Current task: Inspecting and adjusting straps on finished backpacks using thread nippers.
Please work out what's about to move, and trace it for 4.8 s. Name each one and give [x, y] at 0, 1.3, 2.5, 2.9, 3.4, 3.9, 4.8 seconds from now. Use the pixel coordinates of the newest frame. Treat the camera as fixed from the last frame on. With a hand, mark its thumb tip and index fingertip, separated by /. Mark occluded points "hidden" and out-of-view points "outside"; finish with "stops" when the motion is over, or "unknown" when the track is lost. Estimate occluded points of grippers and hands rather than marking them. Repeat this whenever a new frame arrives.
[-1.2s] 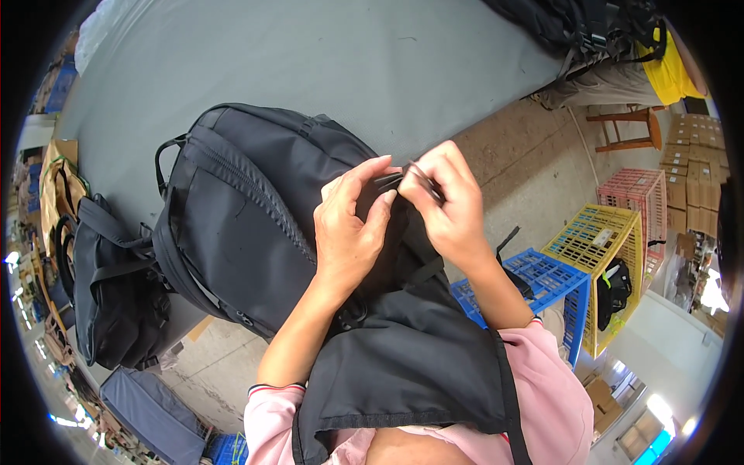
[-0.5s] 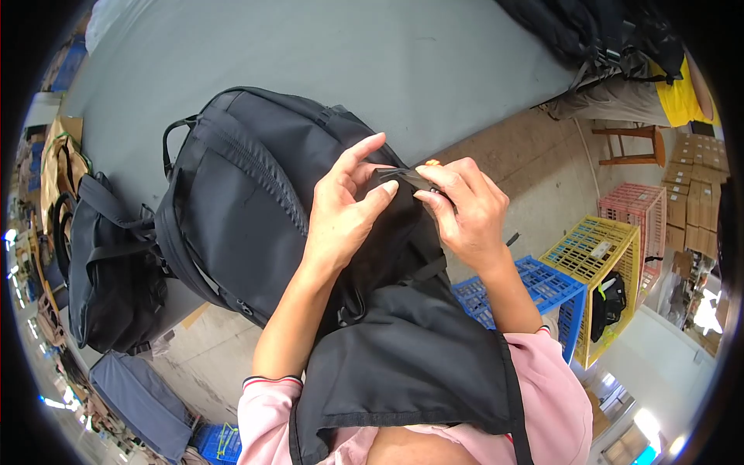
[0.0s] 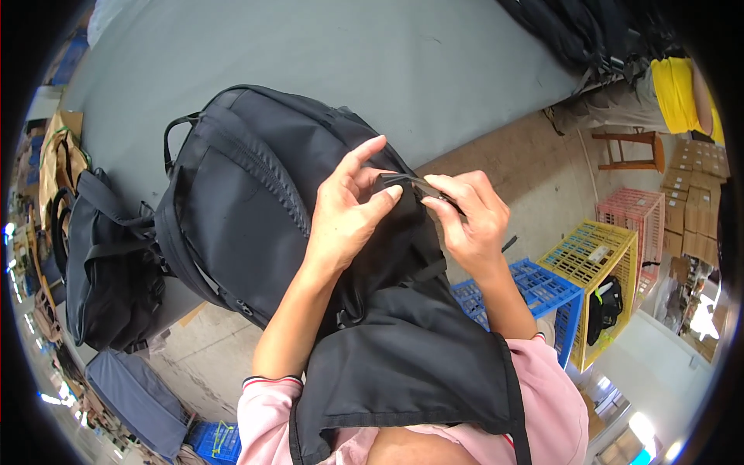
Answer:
black backpack: [285, 209] [260, 208] [241, 220] [233, 224] [253, 211] [263, 207] [271, 207]
thread nippers with orange cord: [449, 200] [266, 289] [279, 21] [344, 59] [306, 95] [306, 98] [317, 93]
left hand: [398, 190]/[384, 142] [159, 237]/[150, 217] [138, 205]/[141, 191] [132, 252]/[128, 218] [155, 204]/[149, 188] [192, 215]/[190, 192] [179, 236]/[179, 225]
right hand: [426, 199]/[430, 178] [283, 272]/[221, 262] [255, 45]/[249, 31] [299, 43]/[292, 50] [286, 120]/[285, 92] [295, 120]/[292, 107] [306, 109]/[321, 93]

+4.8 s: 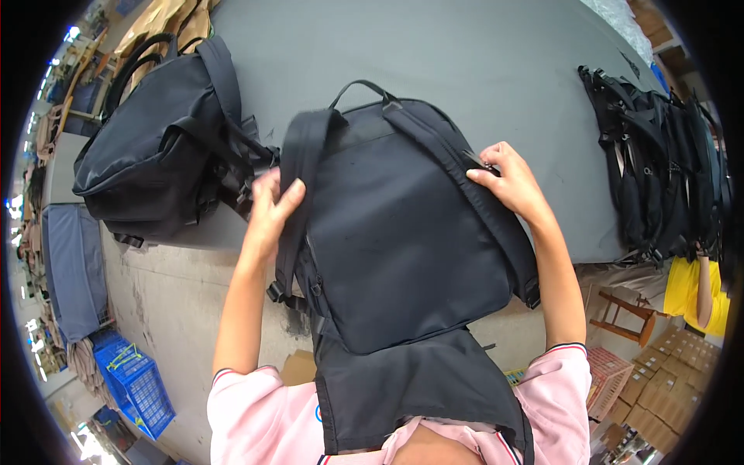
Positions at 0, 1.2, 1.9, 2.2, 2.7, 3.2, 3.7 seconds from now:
black backpack: [401, 223] [407, 231] [412, 219] [411, 229] [527, 115] [570, 142] [575, 139]
thread nippers with orange cord: [486, 166] [499, 207] [505, 224] [505, 251] [595, 213] [567, 273] [584, 227]
left hand: [300, 182]/[291, 169] [286, 185]/[263, 143] [381, 141]/[360, 107] [305, 200]/[303, 185] outside [513, 144]/[533, 152] [493, 155]/[512, 112]
right hand: [473, 172]/[486, 168] [488, 216]/[501, 211] [488, 221]/[504, 214] [486, 262]/[497, 237] [577, 204]/[587, 181] [566, 261]/[564, 249] [582, 213]/[586, 213]

